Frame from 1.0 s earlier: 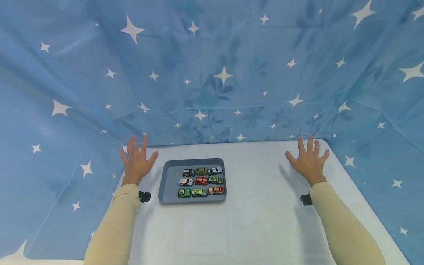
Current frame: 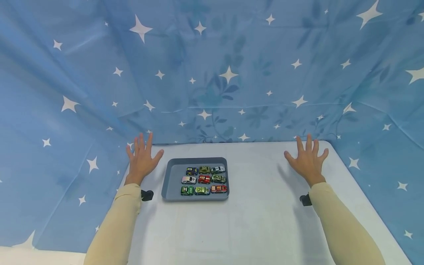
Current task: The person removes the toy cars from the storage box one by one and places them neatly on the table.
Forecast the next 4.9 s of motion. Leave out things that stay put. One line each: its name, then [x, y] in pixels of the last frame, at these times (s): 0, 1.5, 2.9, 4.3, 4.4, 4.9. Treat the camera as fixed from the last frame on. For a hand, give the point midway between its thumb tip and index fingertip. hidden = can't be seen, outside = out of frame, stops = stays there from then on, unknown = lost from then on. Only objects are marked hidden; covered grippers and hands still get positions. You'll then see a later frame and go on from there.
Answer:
left hand: [159, 142] [172, 183] stops
right hand: [296, 145] [286, 145] [211, 149] [190, 169] stops

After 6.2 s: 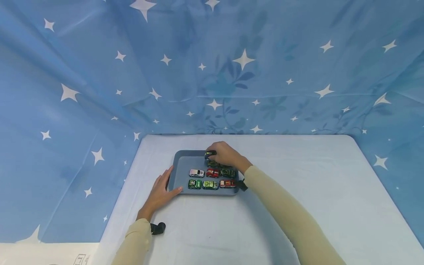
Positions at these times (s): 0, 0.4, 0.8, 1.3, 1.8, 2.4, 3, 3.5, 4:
black toy car: [211, 154] [220, 153] [234, 150] [248, 151] [249, 156] [249, 162] stops
right hand: [210, 155] [219, 154] [233, 152] [247, 152] [249, 158] [250, 163] [250, 164] [250, 164] [250, 156]

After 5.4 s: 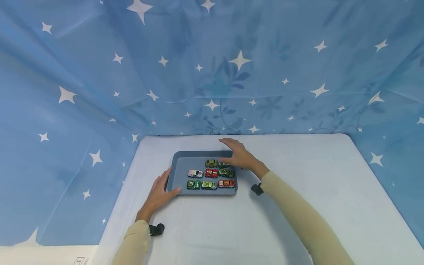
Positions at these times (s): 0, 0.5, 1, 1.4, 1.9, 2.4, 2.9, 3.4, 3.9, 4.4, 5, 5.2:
white toy car: [195, 174] [195, 174] [195, 174] [195, 174] [195, 174] [194, 172] [194, 172] [194, 172] [195, 172] [195, 169] [203, 165] [206, 164]
right hand: [222, 150] [206, 153] [196, 158] [194, 162] [192, 168] [192, 171] [193, 175] [194, 174] [194, 173] [195, 170] [204, 166] [207, 165]

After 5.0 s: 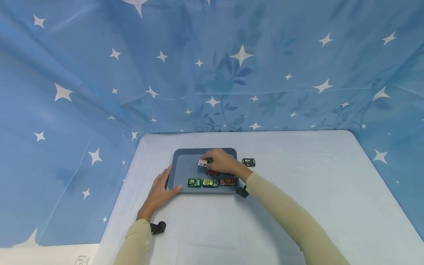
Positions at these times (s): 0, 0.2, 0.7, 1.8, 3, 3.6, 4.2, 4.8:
white toy car: [204, 163] [207, 162] [220, 159] [245, 162] [251, 173] stops
right hand: [205, 164] [208, 163] [221, 161] [247, 163] [253, 174] [253, 174] [252, 173] [250, 164]

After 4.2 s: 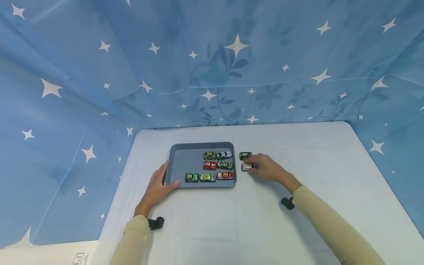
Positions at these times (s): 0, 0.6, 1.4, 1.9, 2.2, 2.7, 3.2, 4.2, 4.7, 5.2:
right hand: [250, 167] [247, 158] [236, 155] unknown

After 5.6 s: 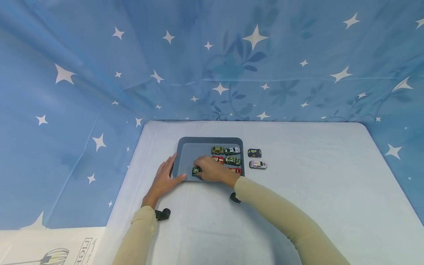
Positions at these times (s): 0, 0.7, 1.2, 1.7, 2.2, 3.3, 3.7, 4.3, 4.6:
green toy car: [198, 171] [198, 171] [205, 164] [216, 158] [227, 157] [259, 158] [262, 165] [260, 174] [259, 176]
right hand: [198, 173] [199, 172] [204, 165] [216, 161] [229, 159] [261, 161] [264, 168] [262, 177] [262, 178]

